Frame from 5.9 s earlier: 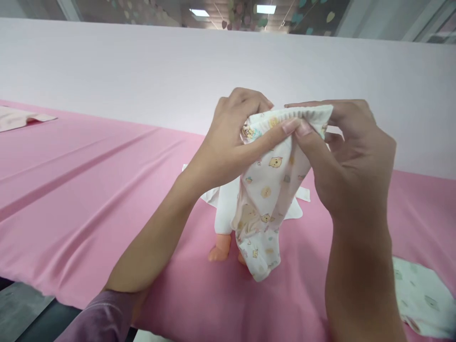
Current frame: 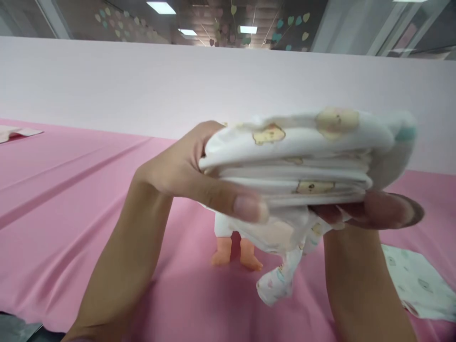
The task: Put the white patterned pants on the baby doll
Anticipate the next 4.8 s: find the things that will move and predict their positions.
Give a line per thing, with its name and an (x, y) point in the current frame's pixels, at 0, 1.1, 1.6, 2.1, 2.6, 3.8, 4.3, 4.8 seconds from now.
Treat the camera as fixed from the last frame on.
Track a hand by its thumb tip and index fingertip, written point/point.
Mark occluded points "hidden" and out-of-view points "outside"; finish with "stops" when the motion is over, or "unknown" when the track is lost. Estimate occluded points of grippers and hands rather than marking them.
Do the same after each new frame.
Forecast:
white patterned baby pants: (299, 176) (241, 265) (233, 276) (236, 275) (239, 249) (247, 247) stops
baby doll: (232, 233) (232, 233) (232, 233) (232, 233) (237, 214) (240, 192) stops
left hand: (270, 203)/(264, 175) (235, 260)/(229, 234) (208, 260)/(207, 257) (213, 251)/(217, 248) (216, 223)/(211, 210) (258, 222)/(251, 221) (246, 219)/(248, 205) (245, 227)/(250, 217)
right hand: (368, 209)/(294, 186) (233, 237)/(239, 235) (229, 250)/(239, 254) (230, 250)/(232, 232) (231, 230)/(228, 213) (257, 229)/(253, 231) (253, 253)/(240, 227) (252, 219)/(248, 215)

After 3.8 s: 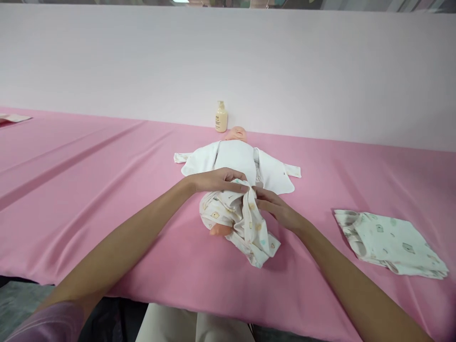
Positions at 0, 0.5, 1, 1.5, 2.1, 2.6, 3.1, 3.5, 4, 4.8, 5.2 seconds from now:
white patterned baby pants: (241, 217) (240, 219) (242, 218) (231, 221) (244, 219) (246, 212) (246, 209) (241, 206) (243, 209) (263, 231) (260, 229)
left hand: (251, 192)/(245, 194) (240, 191)/(243, 180) (239, 197)/(245, 190) (241, 198)/(242, 195) (233, 218)/(238, 213) (244, 208)/(248, 207) (243, 206)/(249, 207) (236, 206)/(241, 205) (249, 205)/(251, 208) (245, 221)/(240, 223) (253, 223)/(240, 224)
right hand: (250, 200)/(247, 203) (246, 221)/(235, 200) (245, 190)/(243, 190) (255, 184)/(239, 184) (253, 188)/(239, 194) (258, 186)/(241, 188) (256, 200)/(241, 199) (259, 204)/(243, 203) (254, 205)/(256, 197) (271, 231)/(277, 230) (275, 229)/(276, 239)

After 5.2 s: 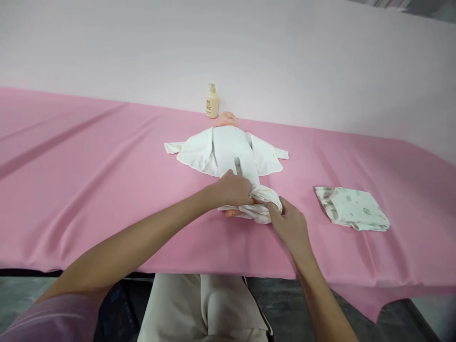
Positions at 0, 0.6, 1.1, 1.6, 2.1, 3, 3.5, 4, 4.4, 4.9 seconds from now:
white patterned baby pants: (258, 204) (262, 207) (261, 205) (256, 198) (255, 197) (253, 193) (247, 191) (241, 186) (234, 190) (231, 190)
left hand: (251, 200)/(240, 201) (255, 203)/(244, 204) (253, 201)/(244, 202) (249, 193)/(248, 190) (253, 197)/(247, 195) (250, 197)/(242, 184) (230, 175)/(223, 185) (220, 164)/(223, 177) (216, 159)/(224, 171) (217, 162)/(218, 170)
right hand: (270, 203)/(271, 212) (262, 212)/(272, 213) (272, 207)/(272, 209) (265, 195)/(256, 190) (262, 180)/(251, 181) (265, 198)/(257, 181) (255, 161)/(257, 172) unknown

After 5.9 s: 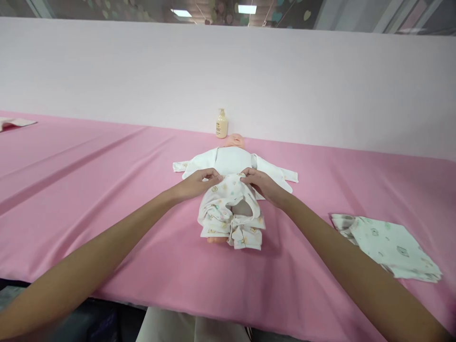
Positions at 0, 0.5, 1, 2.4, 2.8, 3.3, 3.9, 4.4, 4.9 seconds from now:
white patterned baby pants: (232, 211) (233, 216) (240, 207) (237, 207) (238, 205) (238, 198) stops
left hand: (226, 178)/(218, 186) (220, 185)/(209, 193) (216, 179)/(222, 185) (216, 166)/(218, 175) (219, 164)/(216, 173) (225, 155)/(221, 162) (223, 162)/(218, 171) (220, 162)/(221, 165) (222, 160)/(218, 167)
right hand: (240, 179)/(243, 181) (247, 190)/(258, 198) (257, 174)/(244, 182) (255, 174)/(253, 183) (249, 169)/(253, 177) (242, 156)/(247, 163) (245, 166)/(257, 175) (256, 160)/(256, 166) (254, 159)/(253, 167)

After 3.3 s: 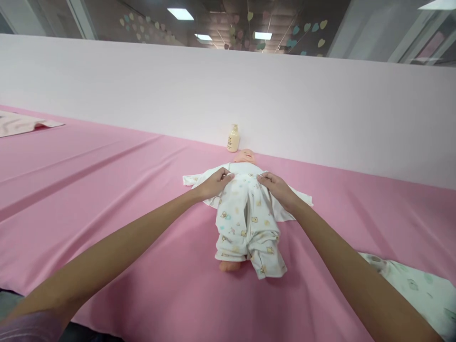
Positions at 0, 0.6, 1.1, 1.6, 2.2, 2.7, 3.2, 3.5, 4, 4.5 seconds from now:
white patterned baby pants: (247, 222) (249, 228) (245, 223) (247, 225) (245, 228) (246, 224) (246, 225) (246, 225) (248, 223) (243, 214)
left hand: (237, 175)/(231, 181) (233, 180)/(228, 189) (231, 180)/(231, 183) (233, 179)/(228, 185) (242, 183)/(233, 182) (237, 170)/(229, 178) (226, 186)/(225, 186) (222, 192)/(225, 190) (228, 192)/(234, 187) (229, 179)/(233, 180)
right hand: (255, 177)/(259, 185) (257, 187)/(269, 198) (269, 183)/(268, 189) (266, 181)/(264, 189) (257, 184)/(263, 189) (258, 169)/(263, 181) (261, 180)/(263, 185) (267, 194)/(264, 188) (265, 198)/(259, 188) (262, 193)/(255, 193)

